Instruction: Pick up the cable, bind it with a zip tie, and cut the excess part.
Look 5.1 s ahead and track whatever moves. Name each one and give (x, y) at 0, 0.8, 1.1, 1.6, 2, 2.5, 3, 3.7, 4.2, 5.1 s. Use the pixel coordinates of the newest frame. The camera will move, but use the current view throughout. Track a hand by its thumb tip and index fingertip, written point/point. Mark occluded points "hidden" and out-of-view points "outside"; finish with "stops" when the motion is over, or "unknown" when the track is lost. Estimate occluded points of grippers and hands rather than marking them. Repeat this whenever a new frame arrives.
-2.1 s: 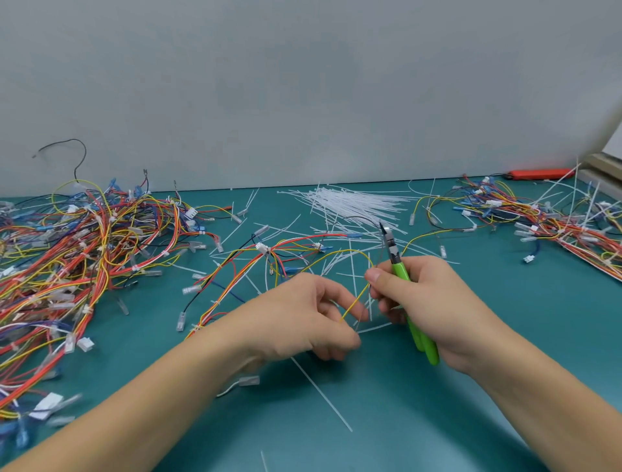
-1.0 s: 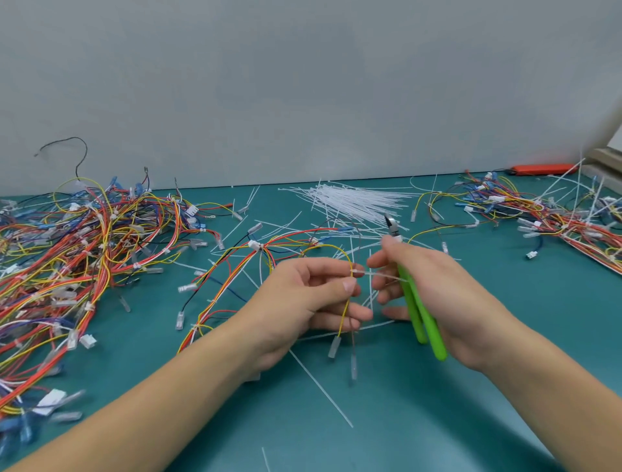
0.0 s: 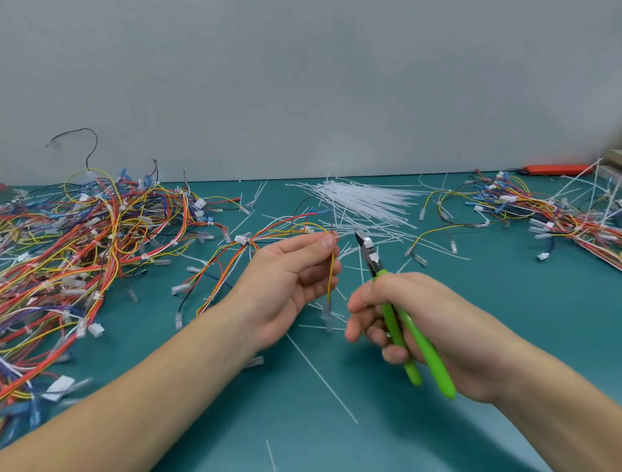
green-handled wire cutters: (394, 307) (387, 315) (386, 317) (384, 320) (394, 318) (500, 296) (528, 305) (525, 317) stops
multicolored wire harness: (218, 284) (213, 288) (215, 289) (213, 291) (214, 291) (216, 290) (199, 321) (207, 290) (236, 260) (299, 293)
left hand: (334, 243)/(343, 238) (336, 252)/(341, 249) (342, 261)/(348, 256) (342, 262)/(349, 257) (343, 263)/(347, 262) (359, 281)/(355, 300) (241, 255)/(228, 263) (272, 204)/(264, 211) (256, 150)/(259, 155) (287, 202)/(299, 216)
right hand: (356, 304)/(346, 312) (353, 309)/(348, 326) (353, 307)/(350, 327) (352, 311)/(349, 328) (355, 301)/(359, 316) (459, 296)/(482, 299) (490, 310)/(506, 297) (342, 285)/(343, 261) (365, 246)/(346, 261) (309, 298)/(280, 307)

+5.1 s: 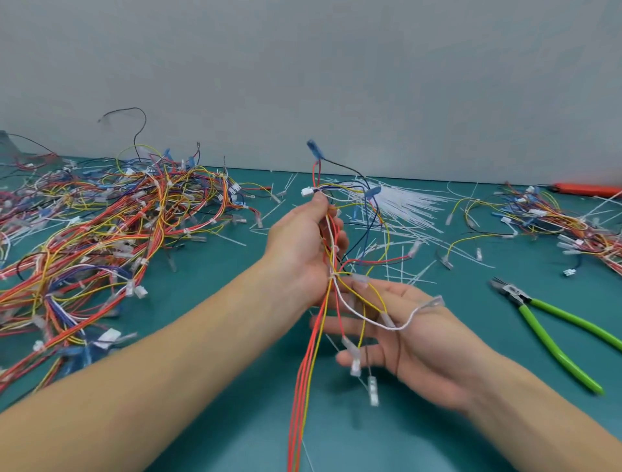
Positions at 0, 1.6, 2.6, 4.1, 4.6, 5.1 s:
multicolored wire harness: (332, 277) (449, 254) (428, 270) hidden hidden (157, 204)
left hand: (326, 193)/(335, 207) (481, 278)/(488, 275) (457, 339)/(450, 357) unknown
right hand: (347, 281)/(316, 287) (405, 270)/(411, 271) (387, 283)/(366, 290) unknown

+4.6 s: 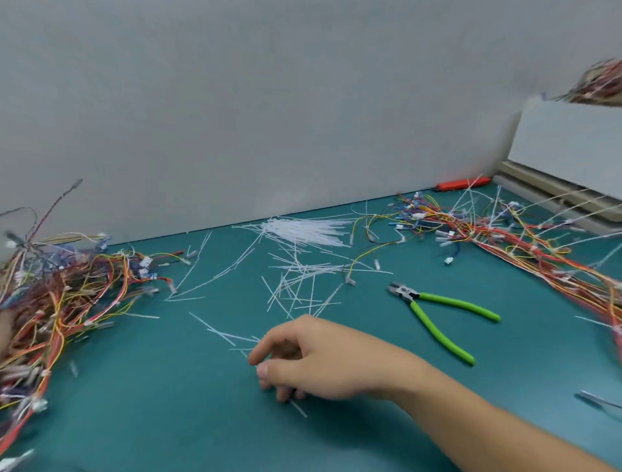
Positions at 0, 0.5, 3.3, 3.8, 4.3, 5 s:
multicolored wire harness: hidden hidden hidden hidden (279, 298) (309, 292)

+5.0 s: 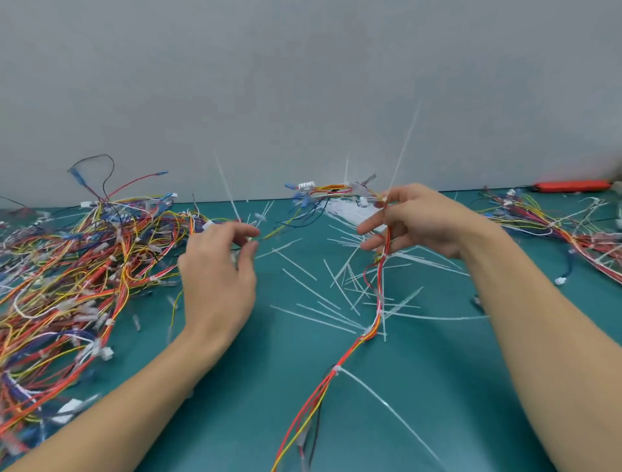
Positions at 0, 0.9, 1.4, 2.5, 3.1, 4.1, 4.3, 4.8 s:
multicolored wire harness: (380, 287) (380, 268) (377, 269) (376, 267) (373, 273) (356, 275) (352, 274) (347, 274)
left hand: (250, 244)/(256, 234) (300, 195)/(302, 191) (304, 210)/(302, 193) (312, 212)/(309, 196) (308, 210)/(317, 197) (308, 184)/(310, 201) (311, 188)/(312, 190) (313, 190)/(318, 192)
right hand: (378, 223)/(371, 212) (376, 212)/(367, 209) (313, 188)/(309, 195) (337, 160)/(323, 161) (342, 193)/(337, 208) (316, 212)/(309, 189) (317, 207)/(307, 184) (330, 186)/(322, 185)

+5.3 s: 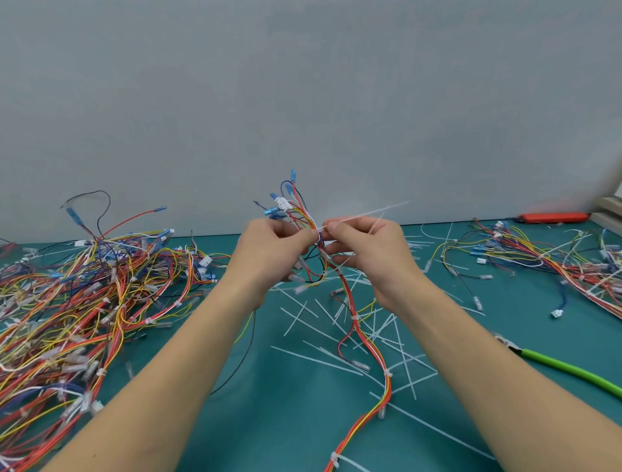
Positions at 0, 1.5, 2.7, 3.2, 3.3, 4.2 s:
multicolored wire harness: (356, 319) (357, 321) (326, 321) (327, 314) (326, 313) (338, 328)
left hand: (319, 229)/(311, 244) (306, 231)/(311, 238) (321, 239)/(321, 247) (320, 240)/(316, 245) (317, 241)/(314, 246) (327, 272)/(325, 285)
right hand: (331, 227)/(325, 230) (324, 258)/(325, 259) (324, 231)/(320, 245) (329, 235)/(326, 239) (332, 243)/(330, 255) (335, 273)/(334, 282)

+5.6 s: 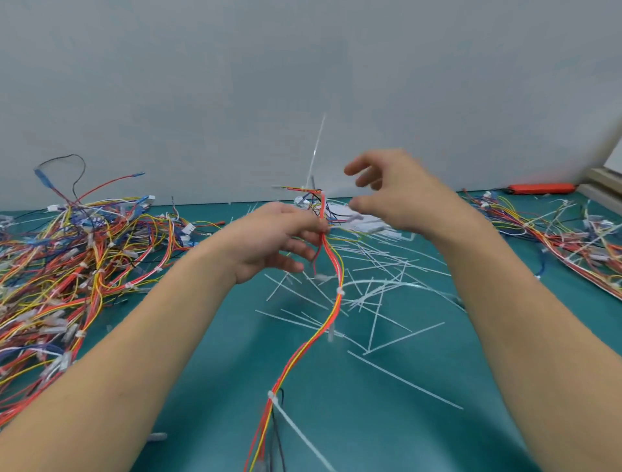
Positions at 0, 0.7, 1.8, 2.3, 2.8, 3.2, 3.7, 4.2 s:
multicolored wire harness: (336, 261) (336, 223) (328, 242) (340, 228) (339, 216) (321, 197) (322, 207) (322, 205)
left hand: (329, 228)/(329, 237) (313, 193)/(321, 209) (313, 224)/(314, 237) (318, 211)/(314, 225) (348, 226)/(359, 229) (327, 200)/(340, 206) (324, 206)/(331, 218) (322, 204)/(330, 214)
right hand: (355, 205)/(345, 183) (322, 187)/(327, 193) (321, 211)/(315, 215) (332, 195)/(331, 196) (332, 200)/(329, 206) (341, 197)/(348, 197) (322, 207)/(330, 213) (325, 199)/(327, 205)

